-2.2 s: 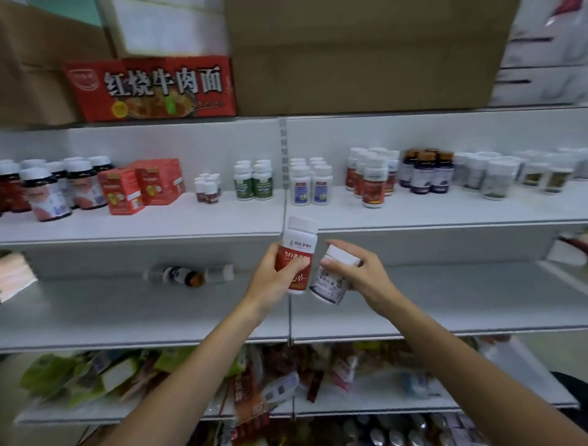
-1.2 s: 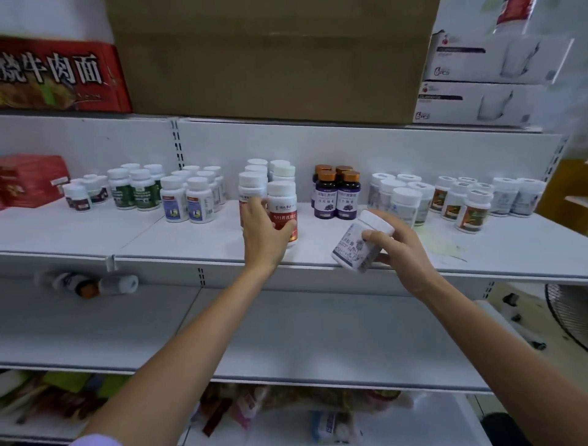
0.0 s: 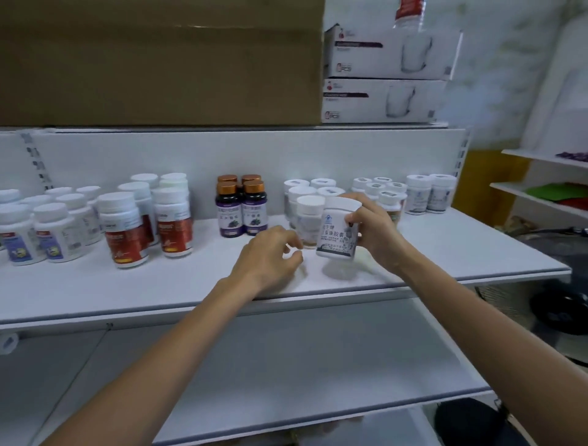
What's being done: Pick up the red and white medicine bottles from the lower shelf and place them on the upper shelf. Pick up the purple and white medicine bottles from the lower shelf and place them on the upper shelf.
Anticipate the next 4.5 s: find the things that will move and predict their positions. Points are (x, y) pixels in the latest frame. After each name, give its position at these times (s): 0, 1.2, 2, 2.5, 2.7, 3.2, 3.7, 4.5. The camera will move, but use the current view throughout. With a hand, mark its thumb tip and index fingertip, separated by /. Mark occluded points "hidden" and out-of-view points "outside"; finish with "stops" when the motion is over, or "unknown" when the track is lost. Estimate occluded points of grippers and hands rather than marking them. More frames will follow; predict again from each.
white medicine bottle: (338, 228) (425, 201) hidden hidden hidden hidden hidden hidden
left hand: (300, 249)/(303, 247) (446, 239)/(435, 234) outside outside outside outside outside outside
right hand: (347, 221)/(333, 205) (434, 204)/(446, 173) (125, 361)/(125, 303) outside outside outside outside/(12, 331) outside

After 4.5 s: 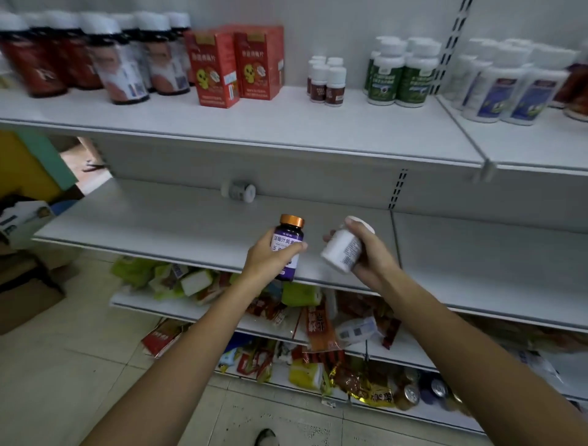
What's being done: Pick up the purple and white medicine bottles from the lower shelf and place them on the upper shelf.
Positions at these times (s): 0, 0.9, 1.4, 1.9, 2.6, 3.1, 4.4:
purple bottle with orange cap: (287, 247) (416, 306) (525, 250) outside outside outside outside
white medicine bottle: (346, 246) (517, 273) outside outside outside outside outside
left hand: (306, 244)/(294, 236) (473, 325)/(415, 261) (569, 301)/(506, 191) outside outside outside outside
right hand: (340, 222)/(341, 225) (535, 209)/(491, 227) outside outside outside outside outside

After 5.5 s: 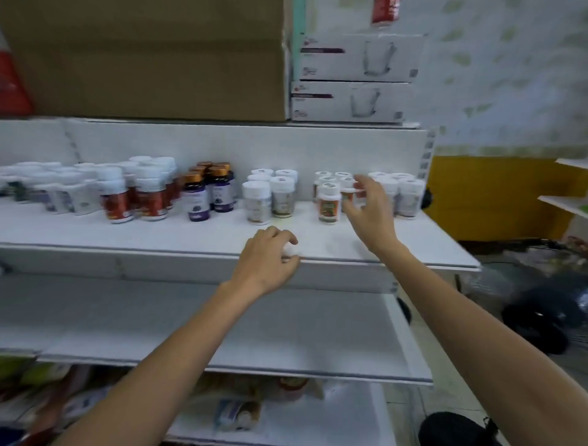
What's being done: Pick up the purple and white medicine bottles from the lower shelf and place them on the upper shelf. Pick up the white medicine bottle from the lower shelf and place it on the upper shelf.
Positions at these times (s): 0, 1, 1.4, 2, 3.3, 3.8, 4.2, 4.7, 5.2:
white medicine bottle: outside outside outside outside outside (11, 297) (149, 319) (324, 266) (386, 213)
left hand: (295, 251)/(296, 238) outside outside outside outside outside (97, 325)/(120, 314) (267, 261)/(280, 258) (362, 235)/(369, 230)
right hand: (345, 198)/(355, 176) outside outside outside outside (4, 291)/(26, 295) (139, 315)/(167, 306) (333, 250)/(353, 233) (384, 208)/(408, 193)

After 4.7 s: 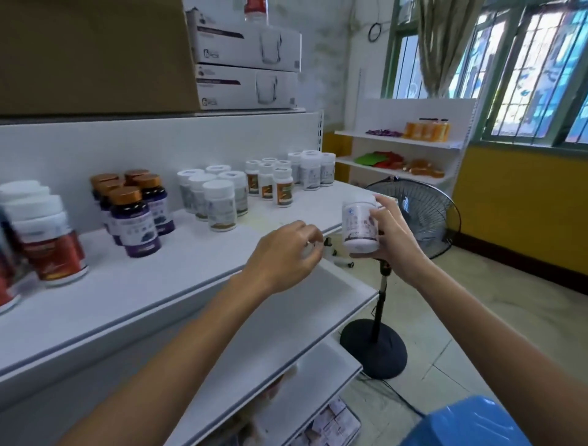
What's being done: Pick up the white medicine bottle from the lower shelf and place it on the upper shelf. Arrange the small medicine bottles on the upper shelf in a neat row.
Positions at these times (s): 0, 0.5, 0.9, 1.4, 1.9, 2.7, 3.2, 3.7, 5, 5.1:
white medicine bottle: (360, 225) (350, 177) (337, 172) (349, 170) hidden hidden hidden hidden hidden hidden
left hand: (322, 240)/(322, 235) (341, 200)/(337, 196) (340, 206)/(331, 201) (223, 233)/(209, 219) unknown
right hand: (369, 208)/(368, 193) (343, 175)/(352, 160) (330, 180)/(330, 159) (225, 179)/(219, 150) unknown

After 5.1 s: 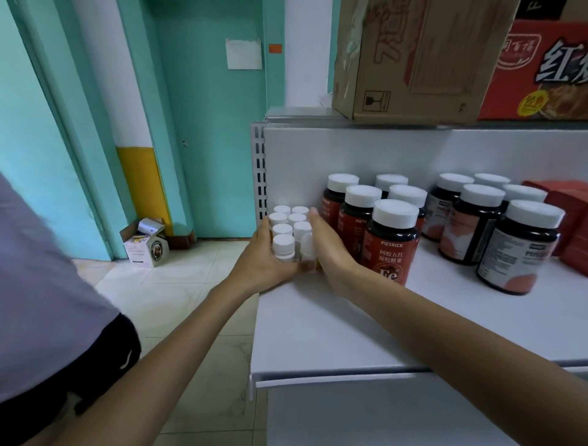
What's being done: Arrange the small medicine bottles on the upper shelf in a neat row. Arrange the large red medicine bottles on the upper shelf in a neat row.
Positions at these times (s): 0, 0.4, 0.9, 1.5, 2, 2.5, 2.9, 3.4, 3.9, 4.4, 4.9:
left hand: (322, 265)/(291, 218) (317, 265)/(296, 217) (317, 269)/(298, 217) (311, 268)/(287, 222) (321, 270)/(297, 218) (299, 257)/(268, 206) (442, 287)/(383, 212) (419, 269)/(360, 214) (444, 253)/(351, 197) (432, 250)/(349, 196) (420, 249)/(351, 201)
right hand: (306, 208)/(298, 218) (309, 205)/(293, 216) (297, 212)/(287, 217) (303, 209)/(299, 214) (306, 218)/(303, 211) (292, 207)/(305, 163) (442, 183)/(449, 135) (407, 251)/(417, 222) (421, 196)/(393, 197) (426, 194)/(394, 199) (413, 199)/(405, 192)

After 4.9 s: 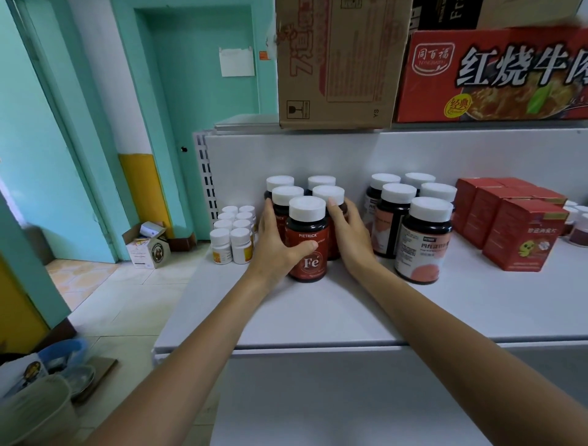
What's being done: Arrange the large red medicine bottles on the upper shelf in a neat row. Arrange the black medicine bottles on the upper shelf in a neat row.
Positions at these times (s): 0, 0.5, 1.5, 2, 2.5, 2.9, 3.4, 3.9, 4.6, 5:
group of large red Fe bottles: (308, 230) (303, 231) (304, 232) (305, 232) (303, 233) (300, 231) (294, 232) stops
left hand: (327, 243)/(282, 201) (314, 259)/(284, 206) (289, 197)/(295, 206) (291, 191)/(294, 199) (325, 236)/(273, 203) (323, 252)/(261, 197) (413, 220)/(352, 156) (448, 240)/(392, 191) (445, 243)/(410, 197) (432, 259)/(401, 198)
right hand: (330, 198)/(331, 192) (314, 221)/(334, 194) (345, 195)/(324, 197) (348, 196)/(329, 199) (348, 195)/(327, 201) (344, 197)/(352, 181) (408, 161)/(439, 102) (454, 180)/(422, 191) (456, 185)/(420, 194) (424, 206)/(426, 190)

